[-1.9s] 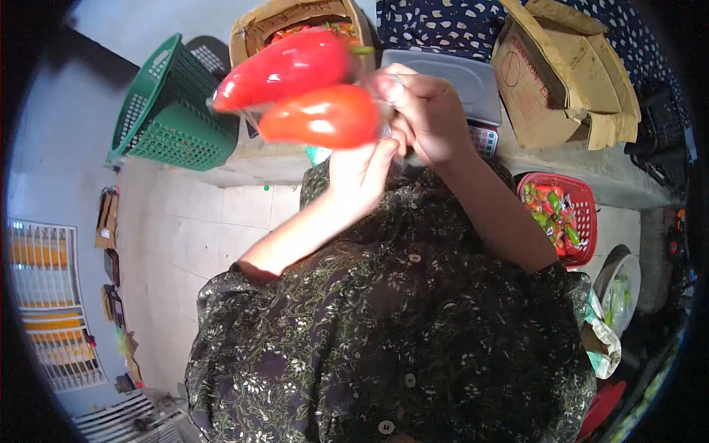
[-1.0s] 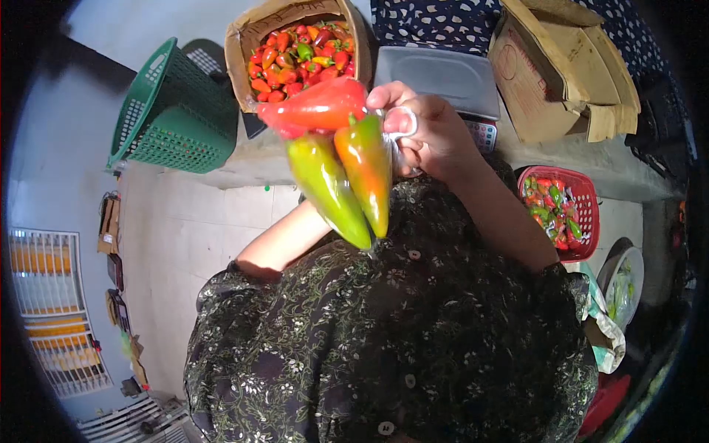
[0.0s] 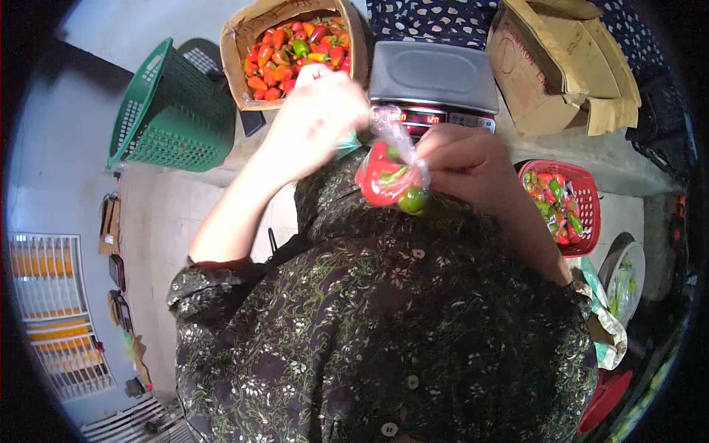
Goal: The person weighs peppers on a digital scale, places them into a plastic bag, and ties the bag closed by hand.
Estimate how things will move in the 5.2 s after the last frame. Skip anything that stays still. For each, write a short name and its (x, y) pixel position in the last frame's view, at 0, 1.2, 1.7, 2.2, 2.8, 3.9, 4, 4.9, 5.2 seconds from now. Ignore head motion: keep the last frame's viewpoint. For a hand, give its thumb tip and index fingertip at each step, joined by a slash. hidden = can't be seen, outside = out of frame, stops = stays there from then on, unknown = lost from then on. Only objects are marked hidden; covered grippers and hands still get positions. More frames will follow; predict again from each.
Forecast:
clear plastic bag of peppers: (392, 177) (399, 220) (364, 55) (413, 95) (416, 115) (403, 130) (351, 53) (411, 204) (433, 211)
left hand: (368, 124)/(351, 123) (407, 204)/(399, 184) (408, 135)/(416, 141) (374, 120)/(377, 99) (403, 114)/(411, 141) (373, 95)/(385, 121) (369, 88)/(396, 109) (414, 149)/(419, 145) (427, 168)/(429, 161)
right hand: (420, 181)/(421, 176) (414, 208)/(412, 203) (417, 81)/(406, 65) (430, 115)/(424, 104) (427, 96)/(424, 88) (405, 97)/(410, 104) (398, 84)/(396, 89) (463, 156)/(460, 145) (460, 174)/(459, 169)

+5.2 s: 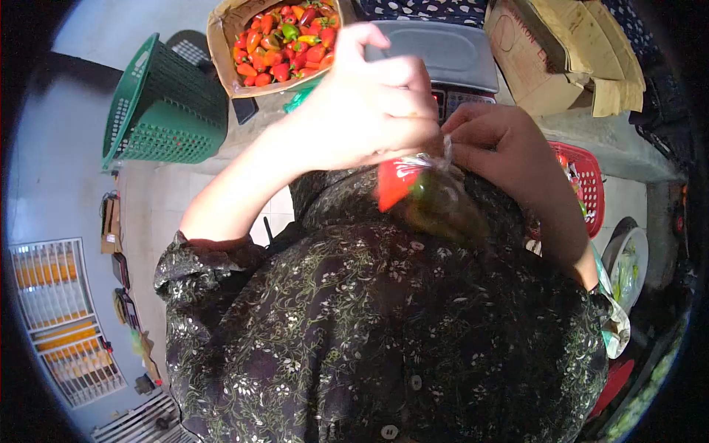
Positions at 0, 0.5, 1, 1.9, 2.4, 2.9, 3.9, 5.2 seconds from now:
clear plastic bag of peppers: (427, 194) (448, 198) (452, 207) (437, 202) (433, 206) (432, 197) (434, 203) (426, 204)
left hand: (418, 146)/(420, 139) (424, 157)/(423, 141) (439, 169)/(437, 152) (452, 163)/(456, 155) (446, 171)/(448, 159) (449, 161)/(458, 153) (443, 157)/(445, 157) (449, 173)/(460, 172)
right hand: (456, 153)/(456, 147) (438, 161)/(421, 148) (451, 167)/(437, 157) (459, 174)/(450, 167) (455, 175)/(448, 166) (454, 171)/(450, 169) (451, 173)/(446, 168) (473, 149)/(466, 156)

